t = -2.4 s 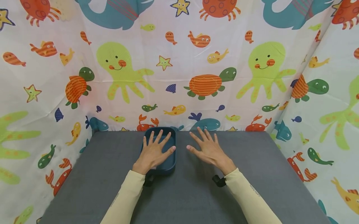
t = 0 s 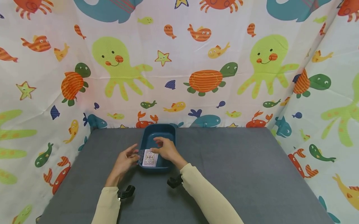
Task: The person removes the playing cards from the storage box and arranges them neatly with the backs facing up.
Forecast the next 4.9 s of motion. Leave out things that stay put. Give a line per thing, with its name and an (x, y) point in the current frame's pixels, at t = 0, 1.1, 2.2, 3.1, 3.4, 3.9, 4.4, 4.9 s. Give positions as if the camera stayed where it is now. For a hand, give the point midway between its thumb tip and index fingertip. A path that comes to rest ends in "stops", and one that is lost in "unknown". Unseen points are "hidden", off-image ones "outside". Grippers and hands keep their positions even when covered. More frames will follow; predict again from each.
playing card with patterned back: (150, 158) (150, 158) (150, 154) (151, 145) (157, 143) (171, 141) (183, 139) (189, 140)
right hand: (155, 143) (154, 152) (154, 147) (155, 136) (161, 134) (174, 132) (186, 131) (192, 132)

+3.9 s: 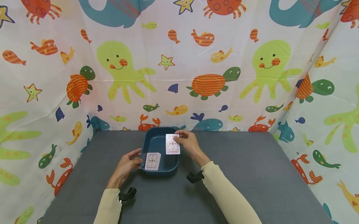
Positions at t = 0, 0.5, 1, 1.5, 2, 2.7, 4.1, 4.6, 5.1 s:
playing card with patterned back: (173, 144) (185, 143) (191, 143) (190, 145) (189, 147) stops
right hand: (176, 135) (188, 134) (194, 135) (193, 137) (192, 139) (191, 139) (190, 134) (181, 137) (172, 141)

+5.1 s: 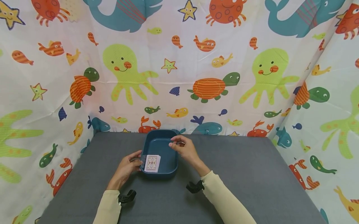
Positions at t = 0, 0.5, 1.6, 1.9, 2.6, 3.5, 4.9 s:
playing card with patterned back: (152, 164) (152, 164) (152, 164) (152, 164) (152, 164) (152, 162) (153, 154)
right hand: (172, 142) (164, 144) (155, 149) (156, 152) (156, 157) (158, 157) (159, 145)

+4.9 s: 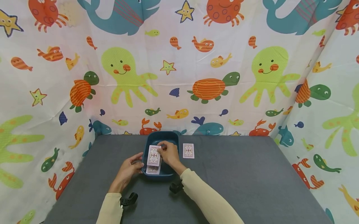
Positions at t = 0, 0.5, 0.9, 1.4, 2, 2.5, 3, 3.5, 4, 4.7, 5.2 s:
playing card with patterned back: (154, 156) (158, 152) (161, 152) (171, 146) (187, 141) (200, 141) (204, 144) (203, 147) (203, 149) stops
right hand: (160, 147) (164, 143) (167, 142) (178, 138) (194, 133) (206, 133) (210, 136) (208, 139) stops

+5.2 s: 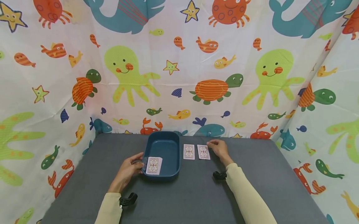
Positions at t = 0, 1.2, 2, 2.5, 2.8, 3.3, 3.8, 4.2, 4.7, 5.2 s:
right hand: (209, 143) (206, 139) (194, 142) (184, 142) (177, 142) (167, 144) (161, 145) (158, 147) (158, 148) (157, 153)

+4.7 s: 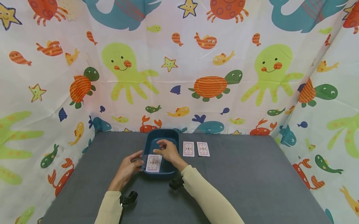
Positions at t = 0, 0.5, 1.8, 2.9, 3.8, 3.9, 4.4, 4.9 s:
playing card with patterned back: (153, 163) (153, 163) (153, 162) (154, 152) (159, 149) (160, 149) (168, 151) (180, 152)
right hand: (157, 146) (157, 151) (157, 157) (160, 144) (165, 140) (166, 140) (173, 142) (185, 142)

